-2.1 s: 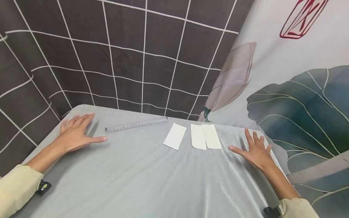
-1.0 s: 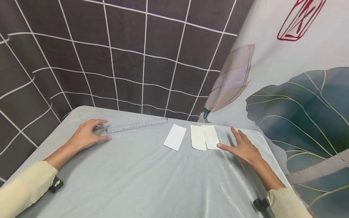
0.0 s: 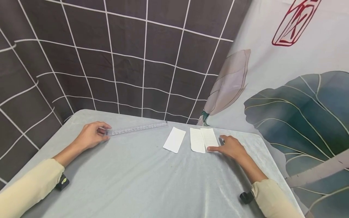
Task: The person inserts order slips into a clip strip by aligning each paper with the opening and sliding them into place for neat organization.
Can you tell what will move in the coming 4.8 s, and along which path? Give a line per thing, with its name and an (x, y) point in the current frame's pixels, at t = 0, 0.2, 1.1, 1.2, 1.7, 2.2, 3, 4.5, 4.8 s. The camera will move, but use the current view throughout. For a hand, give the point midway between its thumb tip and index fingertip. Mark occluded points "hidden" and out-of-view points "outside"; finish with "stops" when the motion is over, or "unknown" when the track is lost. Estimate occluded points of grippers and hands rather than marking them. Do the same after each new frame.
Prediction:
white paper order slip: (210, 140) (210, 140) (210, 140) (210, 140) (210, 139) (212, 138) (212, 135) (197, 134) (194, 134)
right hand: (218, 143) (217, 145) (216, 143) (217, 142) (220, 140) (221, 138) (221, 135) (206, 134) (203, 134)

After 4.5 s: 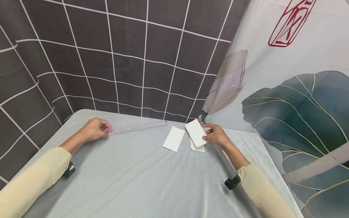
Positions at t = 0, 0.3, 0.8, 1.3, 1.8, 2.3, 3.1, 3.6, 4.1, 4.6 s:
white paper order slip: (196, 133) (193, 133) (188, 133) (184, 133) (180, 132) (177, 132) (173, 131) (172, 132) (170, 133) (168, 133)
right hand: (205, 133) (202, 133) (197, 133) (192, 133) (188, 133) (185, 132) (181, 132) (180, 132) (178, 132) (176, 132)

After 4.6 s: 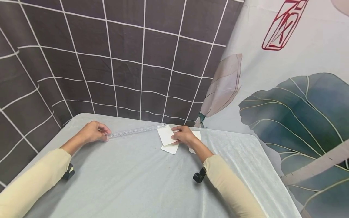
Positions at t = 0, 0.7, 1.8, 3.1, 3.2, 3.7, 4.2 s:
white paper order slip: (166, 135) (164, 135) (161, 135) (158, 135) stops
right hand: (174, 135) (171, 135) (167, 133) (163, 133) stops

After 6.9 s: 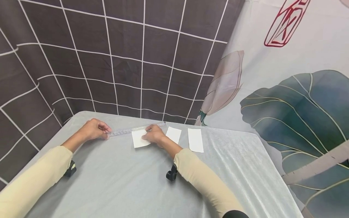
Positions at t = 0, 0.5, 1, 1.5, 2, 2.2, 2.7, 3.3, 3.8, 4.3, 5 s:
white paper order slip: (141, 137) (136, 139) (132, 140) (128, 141) (125, 142) (123, 142) (120, 143) (120, 145) stops
right hand: (146, 135) (142, 136) (138, 136) (134, 137) (130, 139) (129, 139) (126, 139) (131, 142) (145, 143) (154, 140) (162, 140)

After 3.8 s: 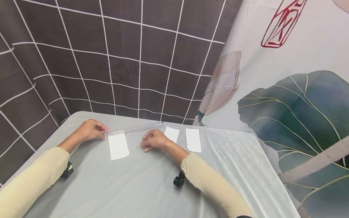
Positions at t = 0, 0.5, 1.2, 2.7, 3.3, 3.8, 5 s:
right hand: (143, 143) (152, 141) (160, 140) (181, 139) (188, 139) (194, 140) (202, 140)

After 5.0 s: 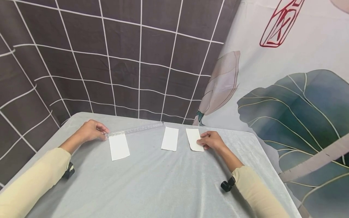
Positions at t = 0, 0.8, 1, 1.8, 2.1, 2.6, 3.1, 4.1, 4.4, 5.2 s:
white paper order slip with a rounded corner: (195, 140) (194, 140) (194, 139) (194, 139) (193, 139) (194, 138) (195, 136) (193, 134) (190, 133) (185, 133)
right hand: (202, 140) (199, 141) (199, 141) (199, 141) (200, 140) (200, 139) (201, 137) (200, 133) (197, 132) (191, 132)

